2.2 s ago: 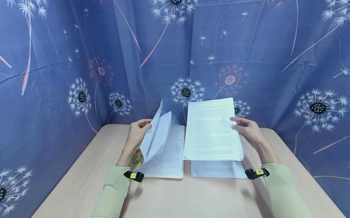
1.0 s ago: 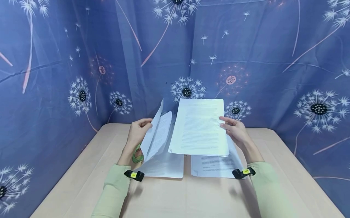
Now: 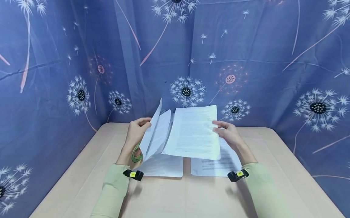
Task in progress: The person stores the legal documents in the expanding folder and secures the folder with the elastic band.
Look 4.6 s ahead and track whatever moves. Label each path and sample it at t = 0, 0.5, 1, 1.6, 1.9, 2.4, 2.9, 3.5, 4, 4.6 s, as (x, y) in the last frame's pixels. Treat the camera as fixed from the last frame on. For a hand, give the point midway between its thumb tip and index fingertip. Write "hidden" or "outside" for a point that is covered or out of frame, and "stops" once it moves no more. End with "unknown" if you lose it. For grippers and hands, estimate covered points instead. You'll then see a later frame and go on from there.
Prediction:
stapled white printed document: (194, 131) (187, 133) (180, 134) (177, 134) (177, 134) (175, 135) (173, 135) (171, 135) (168, 135) hidden
right hand: (215, 125) (207, 125) (200, 125) (194, 124) (192, 125) (187, 126) (183, 128) (178, 130) (174, 130) (172, 132)

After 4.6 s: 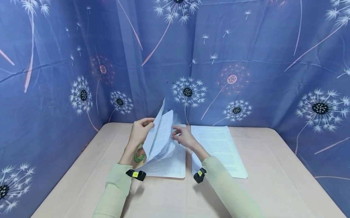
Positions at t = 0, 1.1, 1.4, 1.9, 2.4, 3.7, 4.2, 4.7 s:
right hand: (174, 132) (189, 130) (195, 130) (205, 131) (213, 134) (230, 139) (232, 141) (233, 145)

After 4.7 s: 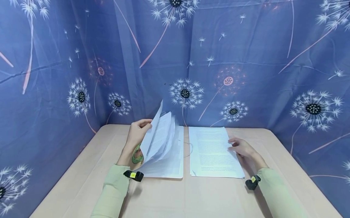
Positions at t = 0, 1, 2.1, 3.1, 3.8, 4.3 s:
stapled white printed document: (214, 151) (215, 150) (223, 145) (226, 138) (220, 134) (214, 132)
right hand: (230, 145) (234, 145) (243, 137) (247, 131) (242, 127) (237, 126)

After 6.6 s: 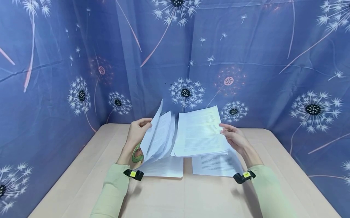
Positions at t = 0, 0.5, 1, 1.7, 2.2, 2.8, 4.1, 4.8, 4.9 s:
stapled white printed document: (200, 132) (196, 132) (192, 134) (186, 133) (183, 133) (180, 136) (174, 139) hidden hidden
right hand: (222, 127) (219, 126) (213, 128) (205, 125) (201, 126) (192, 129) (182, 134) (181, 137) (180, 137)

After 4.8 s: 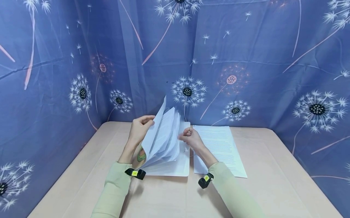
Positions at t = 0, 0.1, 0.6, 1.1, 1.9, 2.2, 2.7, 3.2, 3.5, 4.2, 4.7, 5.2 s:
right hand: (182, 136) (182, 136) (184, 134) (194, 134) (211, 133) (216, 134) (221, 137) (229, 139) (231, 140) (235, 143) (235, 146) (234, 148)

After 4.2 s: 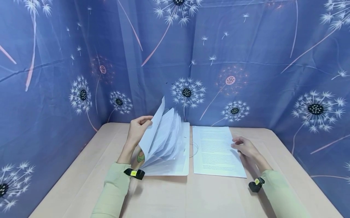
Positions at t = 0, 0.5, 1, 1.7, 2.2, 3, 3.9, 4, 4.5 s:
stapled white printed document: (216, 150) (216, 150) (216, 150) (219, 148) (221, 144) (228, 138) (222, 133) (221, 133) (215, 133)
right hand: (234, 143) (234, 146) (233, 148) (236, 145) (241, 140) (249, 135) (244, 131) (242, 132) (236, 132)

